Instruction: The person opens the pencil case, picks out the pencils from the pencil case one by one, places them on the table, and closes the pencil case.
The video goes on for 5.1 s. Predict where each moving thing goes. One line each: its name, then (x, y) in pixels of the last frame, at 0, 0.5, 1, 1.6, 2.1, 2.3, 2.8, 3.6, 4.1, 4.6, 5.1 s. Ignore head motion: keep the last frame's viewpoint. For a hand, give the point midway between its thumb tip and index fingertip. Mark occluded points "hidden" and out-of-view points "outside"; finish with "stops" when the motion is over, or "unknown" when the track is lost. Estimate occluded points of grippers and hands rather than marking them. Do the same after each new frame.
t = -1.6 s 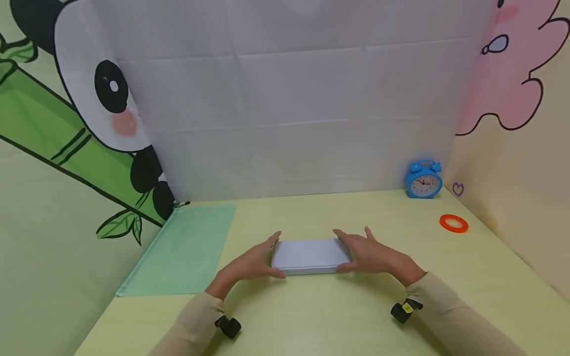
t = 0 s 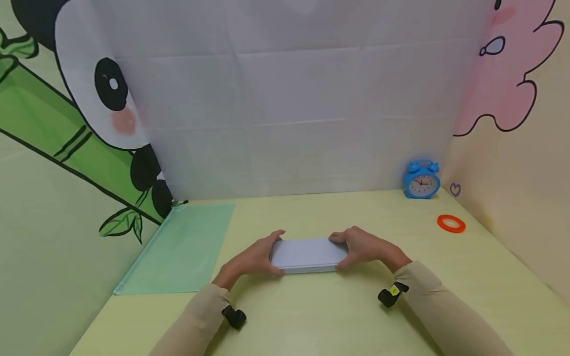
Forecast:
right hand: (324, 252) (326, 247) (333, 238) (336, 230) (337, 224) (335, 226) (330, 231) (329, 232) (332, 232) (321, 245) (317, 254)

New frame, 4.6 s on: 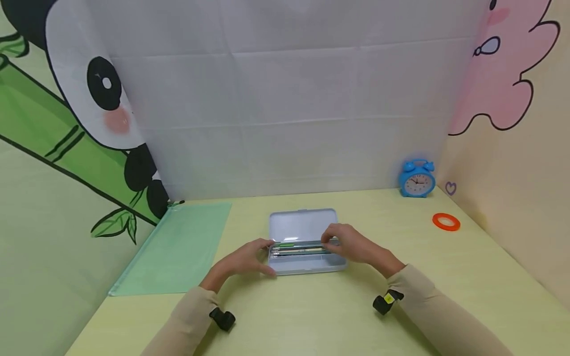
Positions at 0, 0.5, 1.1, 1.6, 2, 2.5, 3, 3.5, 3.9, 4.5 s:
black pencil: hidden hidden hidden (305, 251) (315, 238) (333, 225) (357, 232) (372, 240) (378, 244) (376, 243)
right hand: (315, 245) (312, 254) (310, 254) (311, 252) (319, 243) (336, 231) (359, 238) (373, 243) stops

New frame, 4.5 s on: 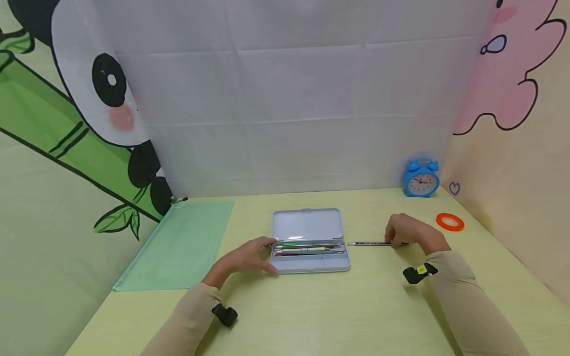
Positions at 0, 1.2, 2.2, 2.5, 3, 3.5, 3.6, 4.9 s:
right hand: (379, 243) (379, 237) (335, 238) (327, 246) (322, 250) (320, 250) stops

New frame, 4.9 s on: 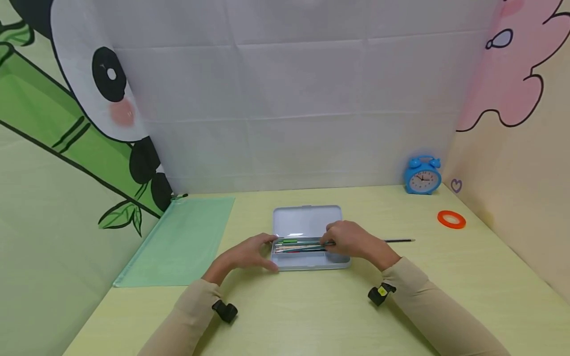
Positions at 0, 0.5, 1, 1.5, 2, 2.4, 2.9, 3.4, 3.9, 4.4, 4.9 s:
teal pencil: (307, 245) (313, 245) (334, 234) (360, 229) (372, 225) (379, 229) (381, 232) (380, 234) (381, 236) stops
right hand: (317, 248) (322, 243) (346, 231) (366, 228) (378, 227) (385, 231) (385, 233) stops

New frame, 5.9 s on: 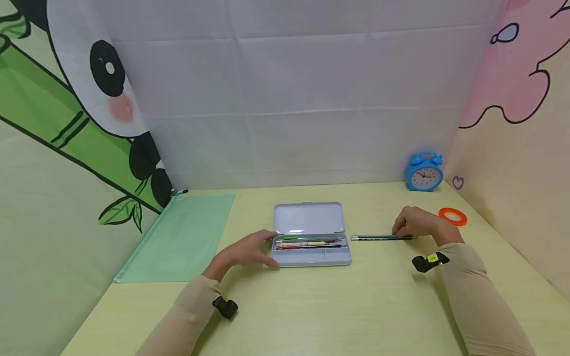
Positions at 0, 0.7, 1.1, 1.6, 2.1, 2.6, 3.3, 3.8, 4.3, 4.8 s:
right hand: (386, 234) (386, 234) (386, 233) (367, 220) (332, 228) (314, 239) (307, 242) (307, 243) (307, 241) (319, 235)

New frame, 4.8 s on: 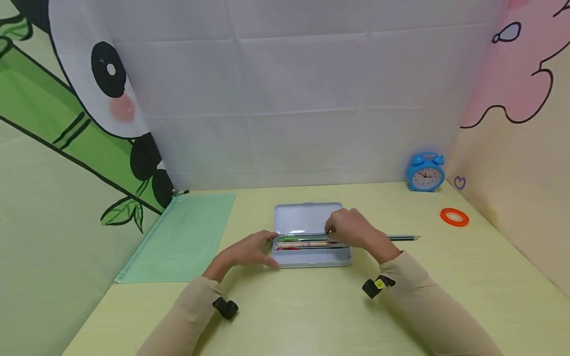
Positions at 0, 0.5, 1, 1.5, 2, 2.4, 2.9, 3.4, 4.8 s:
teal pencil: (319, 234) (361, 225) (385, 231) (390, 241) (389, 246) (388, 247) (386, 245) stops
right hand: (320, 236) (362, 226) (386, 236) (390, 242) (387, 247) (386, 247) (383, 244) stops

